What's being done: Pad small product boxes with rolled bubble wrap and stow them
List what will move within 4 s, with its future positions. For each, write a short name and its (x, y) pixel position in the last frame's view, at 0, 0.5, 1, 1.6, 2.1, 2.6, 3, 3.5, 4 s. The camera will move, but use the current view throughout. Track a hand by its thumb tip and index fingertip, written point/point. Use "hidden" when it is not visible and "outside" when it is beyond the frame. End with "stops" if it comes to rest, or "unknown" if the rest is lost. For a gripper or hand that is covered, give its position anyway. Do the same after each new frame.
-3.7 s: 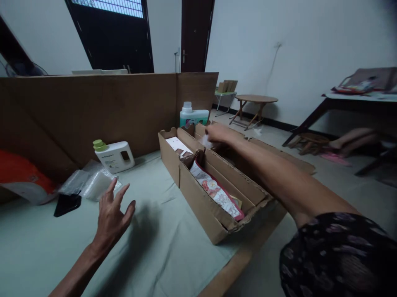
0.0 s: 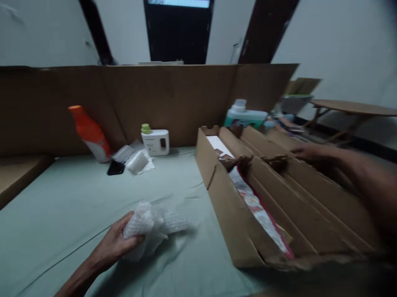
crumpled bubble wrap bunch: (149, 227) (141, 227) (117, 223) (89, 218) (49, 214) (109, 169) (131, 153) (128, 149) (128, 149)
rectangular bubble wrap sheet: hidden hidden (166, 119) (128, 161) (133, 225) (133, 225) (133, 225) (133, 225) (144, 249)
left hand: (142, 233)/(147, 224) (131, 235)/(136, 224) (108, 223)/(118, 217) (79, 214)/(95, 212) (42, 209)/(54, 204) unknown

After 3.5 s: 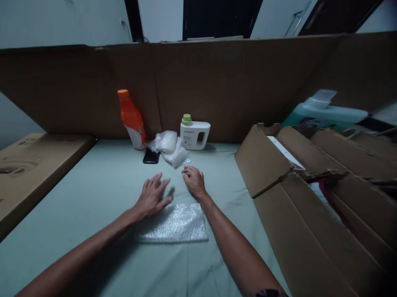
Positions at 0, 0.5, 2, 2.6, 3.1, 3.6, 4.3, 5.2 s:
rectangular bubble wrap sheet: (174, 224) (184, 251) (181, 274) (181, 274) (181, 274) (181, 274) (189, 284) (176, 282)
black smartphone: (151, 156) (151, 156) (145, 171) (145, 174) (151, 156) stops
cardboard box with red and white pouch: (307, 231) (307, 231) (307, 231) (307, 231) (307, 231) (307, 231) (306, 231) (213, 200)
left hand: (171, 195)/(170, 178) (176, 248)/(176, 229) (150, 174)/(141, 164) (147, 186)/(134, 169) (156, 163)/(145, 151) (155, 171)/(147, 160) (177, 289)/(187, 255) (163, 228)/(155, 196)
right hand: (185, 174)/(180, 174) (189, 190)/(184, 188) (193, 196)/(188, 195) (193, 196)/(189, 195) (193, 195)/(189, 195) (192, 195)/(188, 194) (340, 265)/(346, 254) (269, 245)/(276, 222)

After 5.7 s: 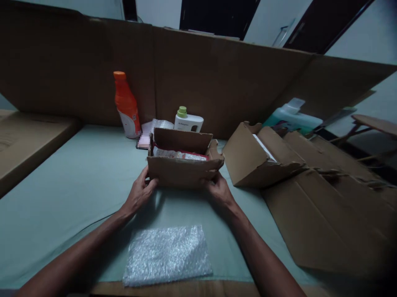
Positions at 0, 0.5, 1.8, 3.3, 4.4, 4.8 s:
rectangular bubble wrap sheet: (167, 255) (167, 255) (158, 243) (171, 220) (156, 242) (158, 235)
left hand: (158, 178)/(158, 167) (151, 210)/(149, 189) (117, 266)/(130, 253) (149, 283)/(159, 240) (119, 266)/(127, 261) (127, 235)/(128, 234)
right hand: (201, 181)/(203, 171) (199, 214)/(199, 202) (187, 224)/(184, 213) (204, 246)/(194, 241) (195, 288)/(179, 250) (178, 235)/(178, 230)

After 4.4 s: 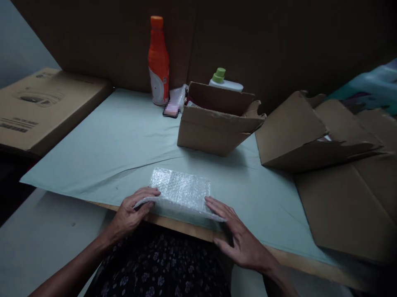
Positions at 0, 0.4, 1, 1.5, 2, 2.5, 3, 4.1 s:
rectangular bubble wrap sheet: (182, 194) (183, 190) (180, 190) (196, 191) (197, 187) (196, 181) (197, 179) (194, 190)
left hand: (153, 201)/(159, 200) (158, 183)/(158, 183) (156, 181)/(153, 181) (191, 162)/(198, 157) (178, 220)/(197, 207) (186, 193)/(191, 186) (182, 187)/(189, 174) (186, 186)/(184, 169)
right hand: (214, 233)/(204, 203) (203, 193)/(202, 189) (202, 191)/(204, 190) (203, 217)/(201, 198) (206, 215)/(198, 209) (206, 196)/(208, 178) (208, 190)/(210, 176) (197, 186)/(199, 183)

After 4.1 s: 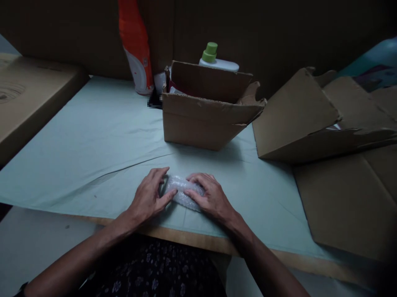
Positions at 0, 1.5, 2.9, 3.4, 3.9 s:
rectangular bubble wrap sheet: (183, 192) (201, 112) (227, 135) (101, 113) (90, 80)
cardboard box with red and white pouch: (208, 108) (210, 109) (226, 132) (108, 125) (104, 97)
left hand: (173, 188)/(171, 169) (181, 111)/(191, 105) (190, 164)/(177, 128) (96, 155)/(71, 140) (109, 125)/(79, 108)
right hand: (186, 188)/(189, 184) (205, 114)/(209, 118) (247, 156)/(255, 144) (131, 120)/(132, 100) (118, 128)/(117, 108)

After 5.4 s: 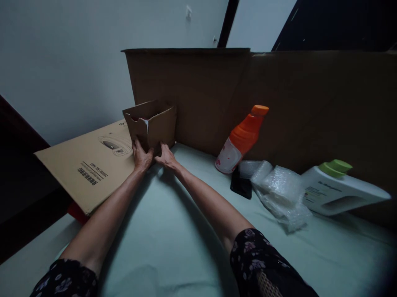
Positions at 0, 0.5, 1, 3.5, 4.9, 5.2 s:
crumpled bubble wrap bunch: (281, 186) (281, 186) (281, 186) (281, 186) (286, 187) (302, 196)
cardboard box with red and white pouch: (152, 126) (158, 132) stops
cardboard box with white carton: outside outside outside outside (327, 271) (327, 265)
left hand: (152, 150)/(136, 135) (164, 170)/(160, 158) (191, 221)/(190, 211) outside (281, 178)/(269, 173) (292, 174)/(286, 178)
right hand: (155, 158)/(159, 142) (165, 170)/(163, 155) (267, 287)/(258, 273) unknown

